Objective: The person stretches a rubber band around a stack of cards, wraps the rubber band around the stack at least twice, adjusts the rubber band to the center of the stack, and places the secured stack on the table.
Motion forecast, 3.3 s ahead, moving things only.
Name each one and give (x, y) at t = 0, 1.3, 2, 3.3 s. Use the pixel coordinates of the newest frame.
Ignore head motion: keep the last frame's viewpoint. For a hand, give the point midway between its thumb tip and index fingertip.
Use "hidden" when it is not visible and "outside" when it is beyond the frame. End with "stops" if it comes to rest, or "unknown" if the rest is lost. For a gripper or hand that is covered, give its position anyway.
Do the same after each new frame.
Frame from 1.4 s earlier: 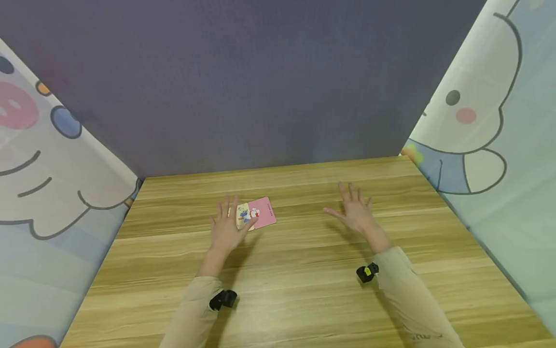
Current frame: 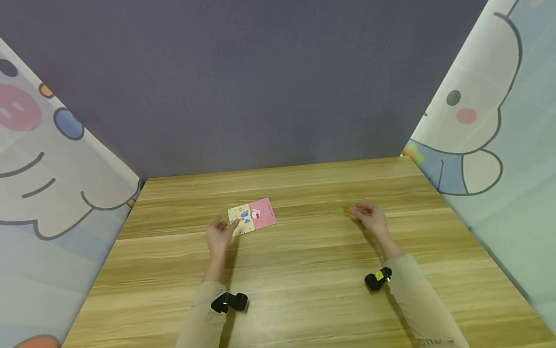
left hand: (224, 221) (234, 226) (235, 227) (231, 221)

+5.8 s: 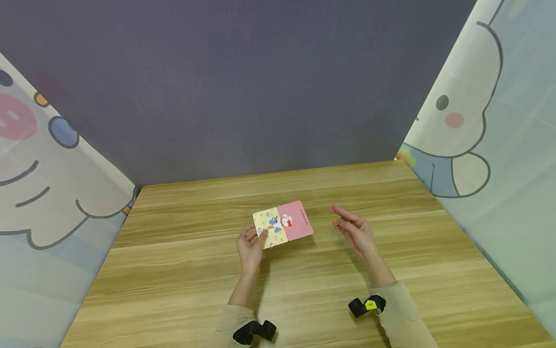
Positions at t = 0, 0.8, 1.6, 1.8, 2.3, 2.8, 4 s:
right hand: (338, 217) (344, 220) (347, 224) (346, 223) (342, 221) (341, 217) (334, 220)

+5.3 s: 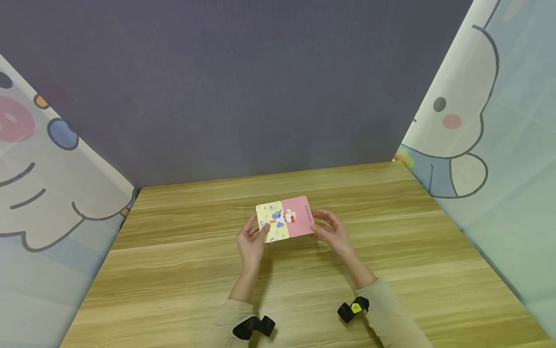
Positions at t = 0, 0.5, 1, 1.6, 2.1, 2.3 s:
pink and yellow card stack: (286, 218) (290, 222) (292, 227) (296, 235) stops
left hand: (260, 221) (265, 223) (267, 227) (273, 232) stops
right hand: (314, 222) (312, 215) (306, 205) (312, 187) (310, 186) (306, 190)

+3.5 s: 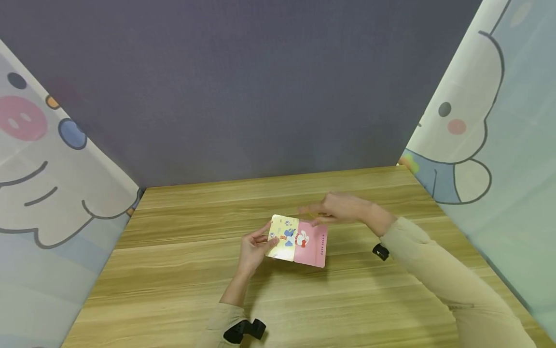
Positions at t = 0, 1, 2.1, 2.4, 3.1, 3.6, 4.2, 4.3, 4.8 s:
pink and yellow card stack: (297, 240) (291, 235) (285, 225) (284, 224) (280, 219) (281, 218) (283, 217) (283, 217) (288, 221)
orange rubber band: (317, 238) (310, 236) (307, 225) (307, 221) (299, 215) stops
left hand: (274, 236) (266, 231) (258, 227) (257, 226) (253, 222) (255, 219) (256, 219) (257, 219) (261, 223)
right hand: (305, 223) (309, 235) (306, 238) (308, 234) (317, 231) (314, 234) (308, 238) (308, 239) (299, 243)

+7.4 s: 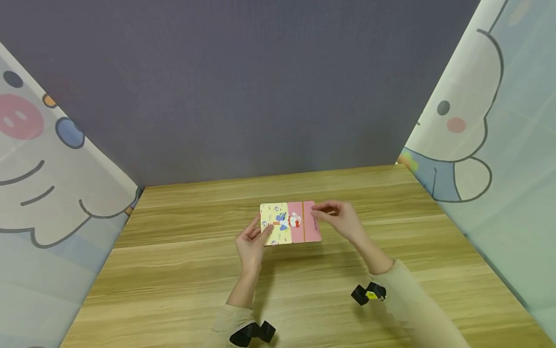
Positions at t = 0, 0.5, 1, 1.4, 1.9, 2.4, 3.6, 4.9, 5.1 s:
right hand: (313, 214) (309, 205) (307, 206) (305, 208) (301, 209) (303, 204) (301, 207) (312, 199) (316, 203)

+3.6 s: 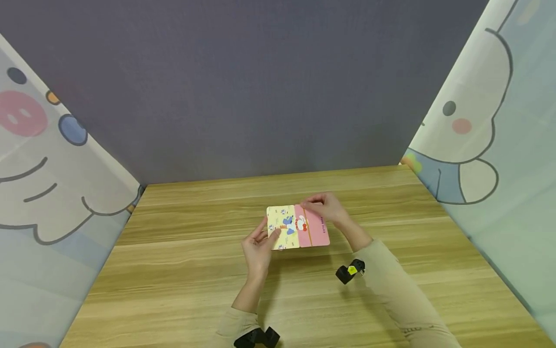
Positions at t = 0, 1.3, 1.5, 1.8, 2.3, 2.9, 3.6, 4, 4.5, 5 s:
pink and yellow card stack: (297, 226) (298, 226) (295, 225) (292, 222) stops
orange rubber band: (308, 225) (307, 225) (305, 224) (301, 221) (297, 217) stops
left hand: (272, 226) (271, 225) (269, 224) (265, 223) stops
right hand: (303, 207) (314, 199) (319, 204) (316, 217) (309, 244) (306, 247) (298, 246) (301, 244) (296, 244) (295, 246)

